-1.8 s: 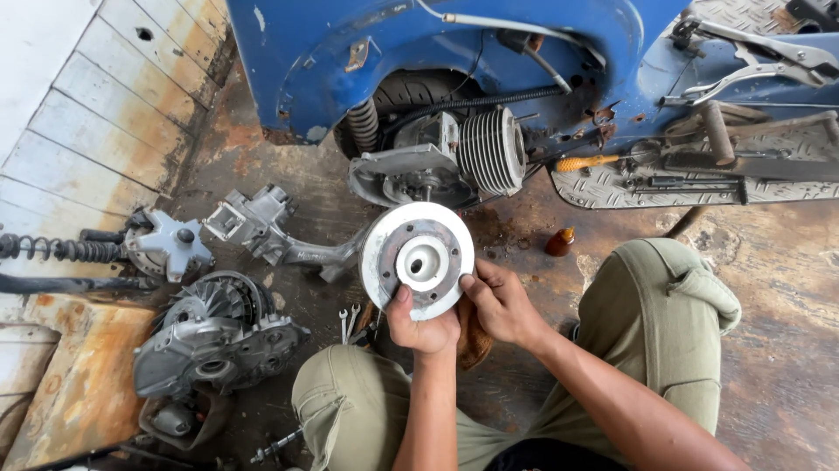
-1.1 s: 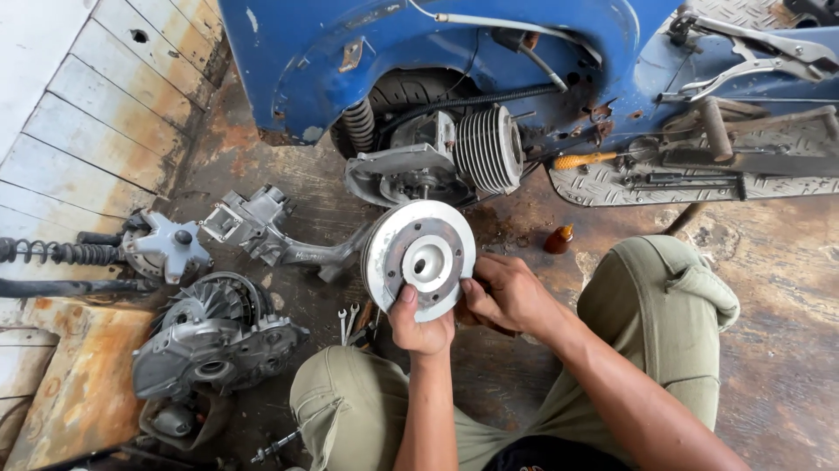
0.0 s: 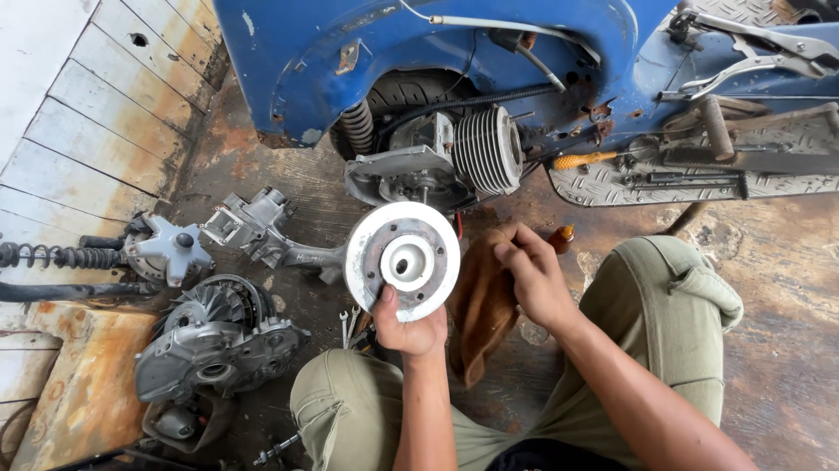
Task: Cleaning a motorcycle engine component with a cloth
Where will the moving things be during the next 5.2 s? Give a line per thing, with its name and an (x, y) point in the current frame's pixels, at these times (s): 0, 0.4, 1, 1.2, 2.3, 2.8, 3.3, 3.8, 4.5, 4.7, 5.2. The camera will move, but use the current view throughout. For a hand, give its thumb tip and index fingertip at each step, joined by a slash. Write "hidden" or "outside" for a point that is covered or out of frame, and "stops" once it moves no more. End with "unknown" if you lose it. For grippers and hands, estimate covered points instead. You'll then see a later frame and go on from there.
round silver metal flywheel: (404, 262) (406, 256) (409, 257) (415, 255) (472, 245) (486, 239) (480, 246) (483, 242) (475, 248) (481, 244) (469, 254)
brown cleaning cloth: (484, 301) (479, 259) (473, 259) (471, 267) (480, 324) (488, 318) (490, 319) (495, 318) (486, 323) stops
left hand: (395, 291)/(373, 250) (391, 272)/(382, 239) (387, 271)/(387, 246) (388, 263)/(391, 238) (412, 262)/(443, 286) (458, 268)/(438, 227) (425, 261)/(435, 258) (455, 269)/(438, 257) (414, 261)/(427, 270) (466, 269)/(432, 245) (419, 255)/(430, 260)
right hand: (503, 250)/(493, 256) (461, 293)/(447, 287) (468, 295)/(457, 285) (461, 304)/(450, 301) (478, 240)/(473, 249) (492, 233)/(488, 245) (484, 252)/(489, 244) (488, 244)/(489, 241) (481, 256)/(484, 246) (490, 245)/(487, 245) (476, 271)/(490, 220)

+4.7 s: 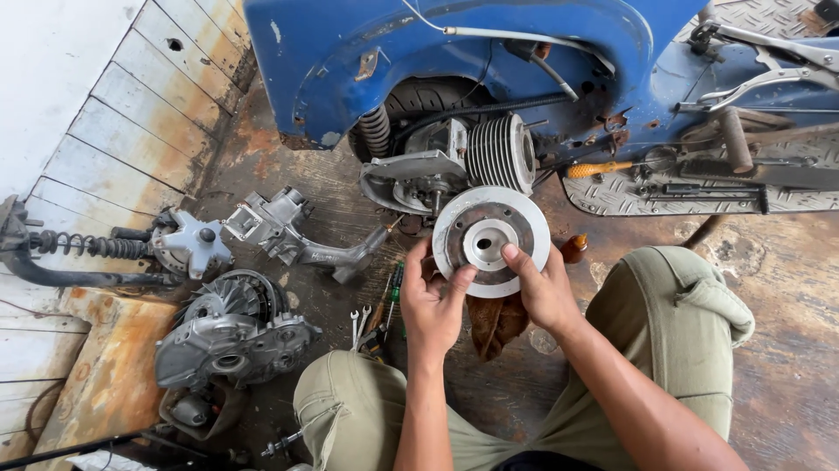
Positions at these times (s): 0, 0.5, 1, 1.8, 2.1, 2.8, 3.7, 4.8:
round silver metal flywheel: (492, 242) (480, 252) (484, 249) (480, 255) (483, 257) (491, 253) (487, 258) (479, 263)
brown cleaning cloth: (497, 323) (494, 318) (500, 324) (499, 328) (508, 330) (516, 328) (512, 331) (521, 329)
left hand: (476, 266)/(443, 242) (431, 252)/(442, 257) (421, 247)/(431, 265) (433, 252)/(430, 241) (427, 248)/(436, 254) (439, 258)/(439, 245) (446, 260)/(441, 252) (418, 256)/(419, 264)
right hand: (501, 244)/(498, 244) (486, 269)/(502, 220) (490, 258)/(495, 241) (484, 267)/(489, 245) (485, 266)/(490, 246) (501, 258)/(501, 259) (493, 261)/(495, 261) (487, 269)/(487, 244)

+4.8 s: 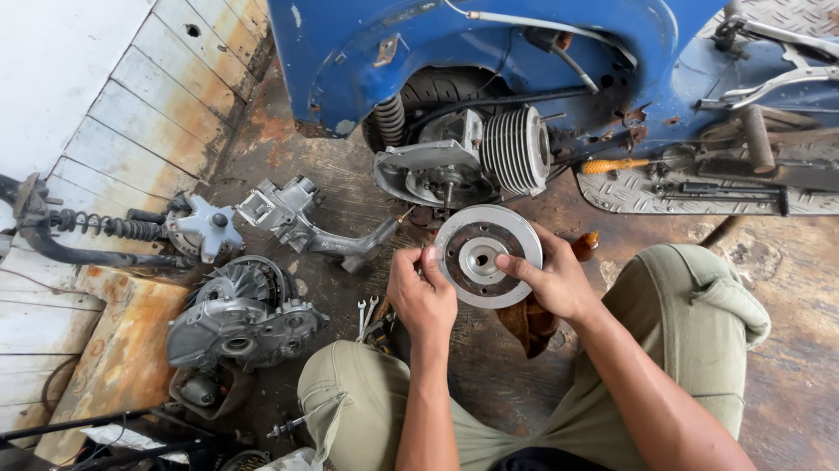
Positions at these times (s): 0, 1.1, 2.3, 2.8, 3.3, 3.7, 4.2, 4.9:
left hand: (427, 248)/(428, 255) (466, 264)/(449, 211) (441, 253)/(448, 222) (450, 262)/(446, 219) (446, 256)/(446, 228) (430, 252)/(443, 228) (453, 258)/(448, 228) (454, 266)/(447, 233)
right hand: (496, 262)/(497, 237) (510, 249)/(507, 244) (505, 254)/(503, 251) (505, 256)/(504, 250) (505, 266)/(501, 250) (507, 259)/(504, 251) (508, 260)/(503, 250) (503, 280)/(494, 238)

